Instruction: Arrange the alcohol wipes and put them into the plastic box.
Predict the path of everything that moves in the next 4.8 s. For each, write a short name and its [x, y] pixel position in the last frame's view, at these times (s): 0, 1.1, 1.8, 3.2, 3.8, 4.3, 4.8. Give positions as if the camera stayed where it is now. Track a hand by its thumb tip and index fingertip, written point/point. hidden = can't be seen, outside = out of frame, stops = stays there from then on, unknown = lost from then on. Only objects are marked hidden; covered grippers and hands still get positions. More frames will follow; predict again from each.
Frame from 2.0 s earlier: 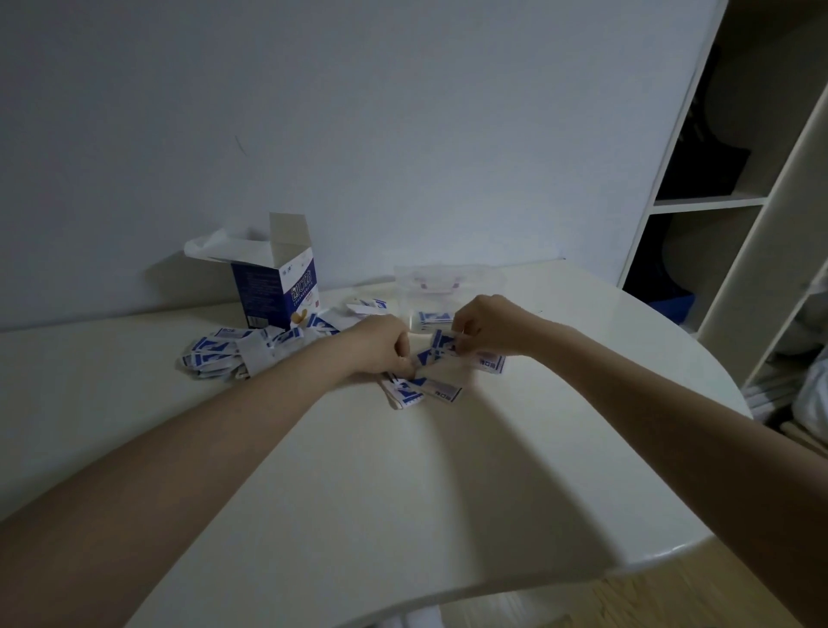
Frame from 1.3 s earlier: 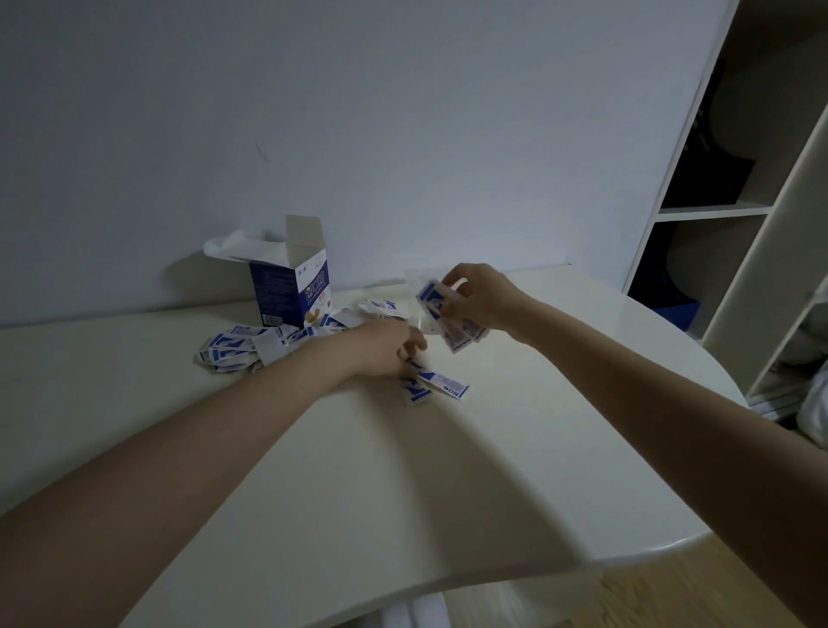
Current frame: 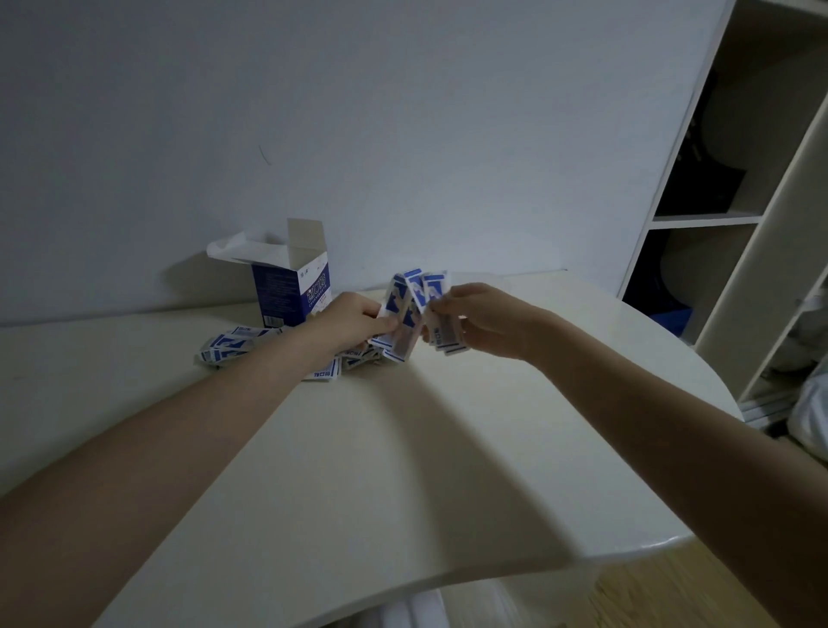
bunch of blue and white wipe packets: [417, 313] [420, 359] [436, 369] [456, 300] [455, 313] stops
left hand: [398, 321]/[397, 333] [402, 382]/[400, 373] [408, 364]/[412, 354] [431, 283]/[430, 284] [429, 294]/[431, 296] unknown
right hand: [428, 308]/[426, 312] [424, 370]/[427, 361] [464, 381]/[463, 372] [481, 297]/[476, 291] [470, 296]/[476, 295] unknown

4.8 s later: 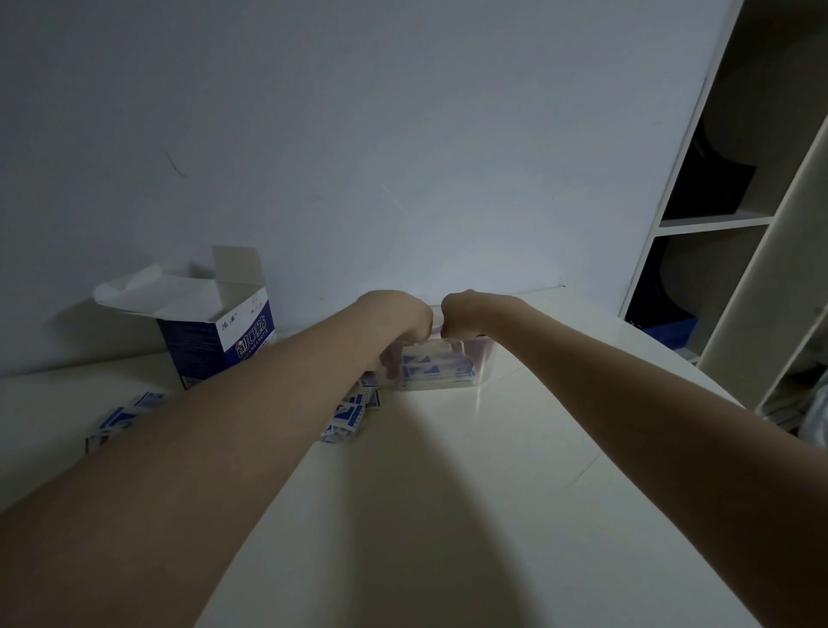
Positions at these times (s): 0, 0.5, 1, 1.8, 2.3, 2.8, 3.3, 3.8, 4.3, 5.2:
bunch of blue and white wipe packets: hidden hidden [258, 429] [296, 344] [313, 426] [312, 415] [325, 444] [342, 410] [362, 447] [374, 481]
left hand: [396, 376]/[388, 348] [361, 298]/[364, 305] [245, 470]/[249, 424] [294, 407]/[284, 353] [322, 377]/[319, 373] [297, 384]/[303, 386] [270, 431]/[274, 416] [317, 437]/[320, 424] [337, 419]/[338, 430] [355, 460]/[351, 448]
right hand: [457, 330]/[460, 339] [379, 291]/[393, 300] [284, 434]/[292, 394] [363, 300]/[356, 299] [323, 387]/[344, 387] [335, 384]/[332, 384] [360, 431]/[361, 430] [358, 379]/[364, 395] [368, 415]/[364, 404] [394, 457]/[387, 434]

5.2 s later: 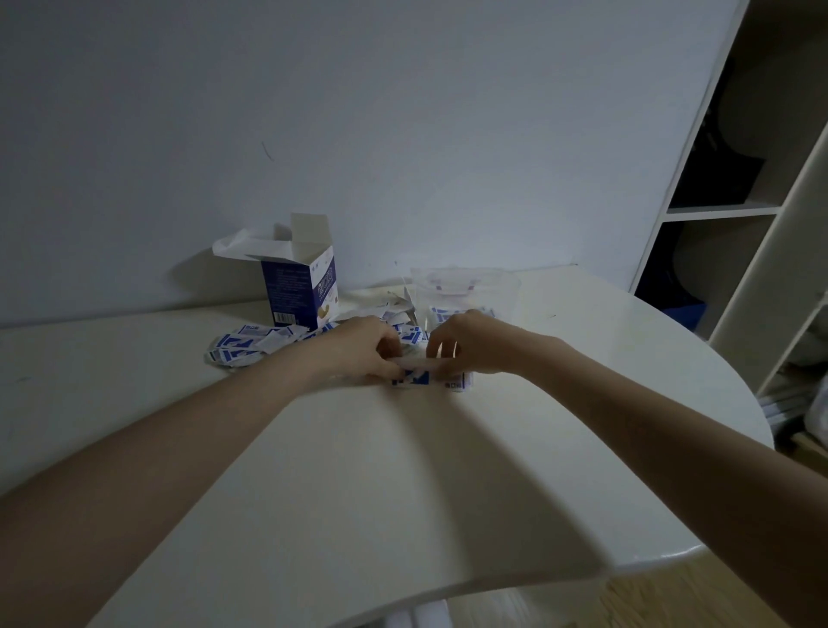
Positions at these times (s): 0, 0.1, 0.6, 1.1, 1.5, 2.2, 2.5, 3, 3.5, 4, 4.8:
bunch of blue and white wipe packets: [424, 373] [428, 367] [433, 312] [460, 282] [468, 304] [470, 307] [467, 312] [467, 312] [467, 312] hidden hidden
bunch of blue and white wipe packets: hidden hidden hidden hidden hidden hidden hidden [303, 345] [349, 333] [364, 335] [360, 351]
left hand: [404, 374]/[401, 365] [404, 366]/[404, 361] [401, 309]/[405, 301] [427, 277]/[429, 275] [461, 292]/[443, 301] [472, 271]/[449, 284] [410, 250]/[408, 255] [294, 380]/[294, 352] [332, 356]/[338, 334] [343, 349]/[349, 330] [336, 358]/[332, 351]
right hand: [433, 372]/[427, 358] [443, 371]/[439, 364] [461, 302]/[448, 302] [484, 284]/[480, 280] [487, 310]/[500, 303] [487, 283]/[494, 286] [414, 243]/[420, 254] [290, 363]/[311, 336] [375, 324]/[370, 323] [398, 333]/[404, 328] [379, 344]/[378, 341]

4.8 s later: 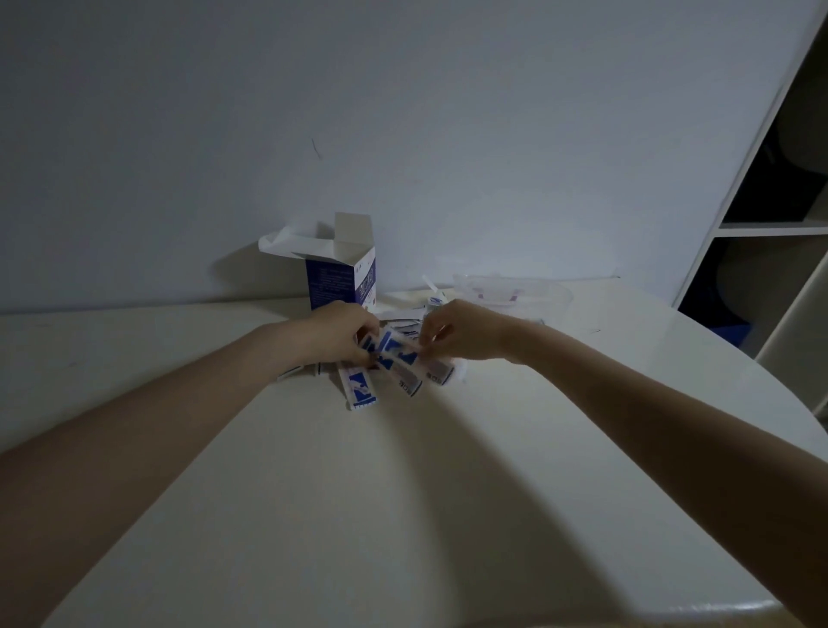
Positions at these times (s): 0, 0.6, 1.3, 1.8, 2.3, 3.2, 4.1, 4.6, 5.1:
bunch of blue and white wipe packets: [401, 357] [404, 334] [443, 315] [427, 277] [442, 289] [427, 299] [451, 375] [458, 379] [515, 257]
left hand: [377, 362]/[373, 355] [360, 365]/[375, 346] [362, 313]/[344, 315] [395, 318]/[389, 324] [371, 302]/[370, 306] [357, 277]/[377, 273] [434, 385]/[432, 376] [425, 382]/[430, 381] [484, 248]/[473, 241]
right hand: [422, 351]/[420, 347] [439, 311]/[420, 303] [453, 308]/[460, 322] [430, 277]/[426, 270] [439, 293]/[443, 292] [420, 299]/[413, 302] [472, 388]/[478, 373] [496, 372]/[495, 387] [547, 255]/[551, 247]

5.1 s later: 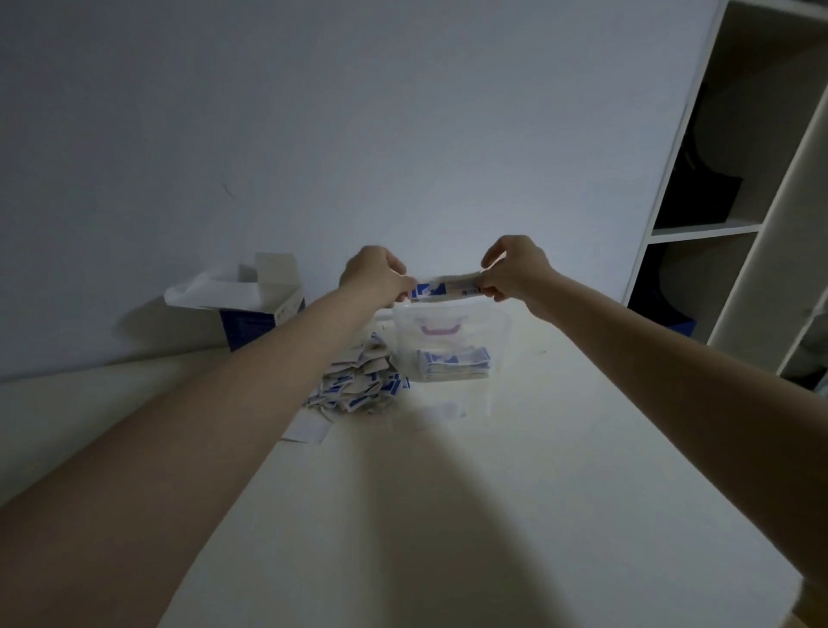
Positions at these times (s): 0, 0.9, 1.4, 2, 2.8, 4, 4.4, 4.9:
bunch of blue and white wipe packets: [446, 287] [454, 348] [455, 351] [451, 348] [446, 357] stops
bunch of blue and white wipe packets: [167, 428] [167, 428] [167, 428] [167, 428] [199, 437] [310, 362] [329, 370] [291, 384]
left hand: [414, 280]/[404, 273] [475, 325]/[458, 356] [448, 312]/[440, 332] [453, 311]/[434, 332] [199, 484]/[229, 415] [282, 367]/[269, 334] [214, 456]/[243, 418] [213, 420]/[208, 412]
right hand: [479, 282]/[482, 274] [473, 324]/[475, 325] [471, 322]/[478, 323] [475, 317]/[481, 328] [214, 455]/[206, 412] [311, 342]/[301, 359] [315, 370]/[323, 355] [303, 386]/[304, 383]

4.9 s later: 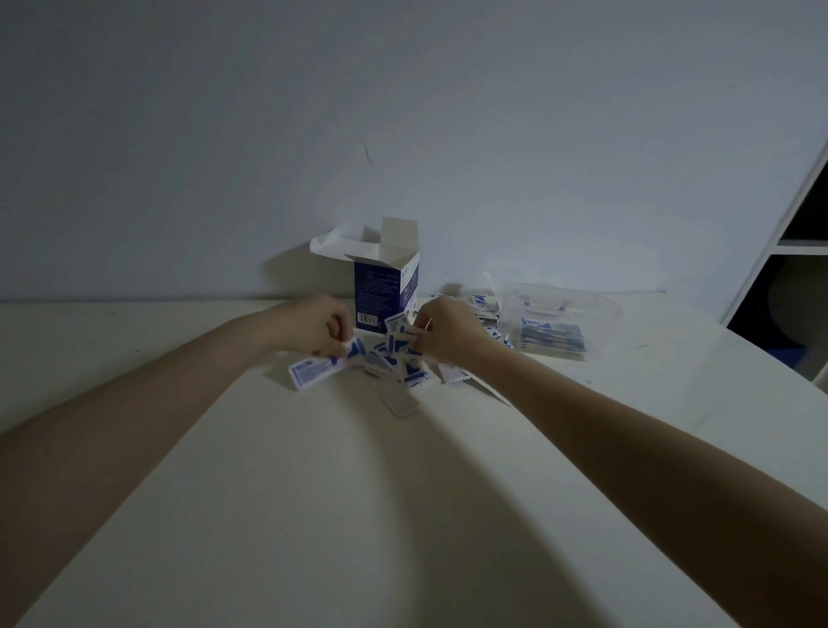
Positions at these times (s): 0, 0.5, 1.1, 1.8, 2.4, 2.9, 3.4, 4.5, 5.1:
bunch of blue and white wipe packets: [405, 337] [445, 317] [458, 340] [440, 310] [461, 298] [476, 340] [498, 385] [569, 314] [558, 330]
left hand: [345, 354]/[345, 345] [413, 322]/[425, 315] [410, 341]/[387, 335] [420, 325]/[416, 325] [418, 302]/[418, 311] [472, 345]/[467, 328] [473, 388]/[478, 393] [579, 305]/[544, 314] [551, 300]/[536, 308]
right hand: [422, 338]/[420, 336] [436, 314]/[435, 309] [458, 335]/[456, 331] [451, 305]/[452, 309] [462, 296]/[460, 300] [486, 331]/[481, 332] [531, 400]/[524, 399] [575, 308]/[573, 306] [577, 305]/[584, 314]

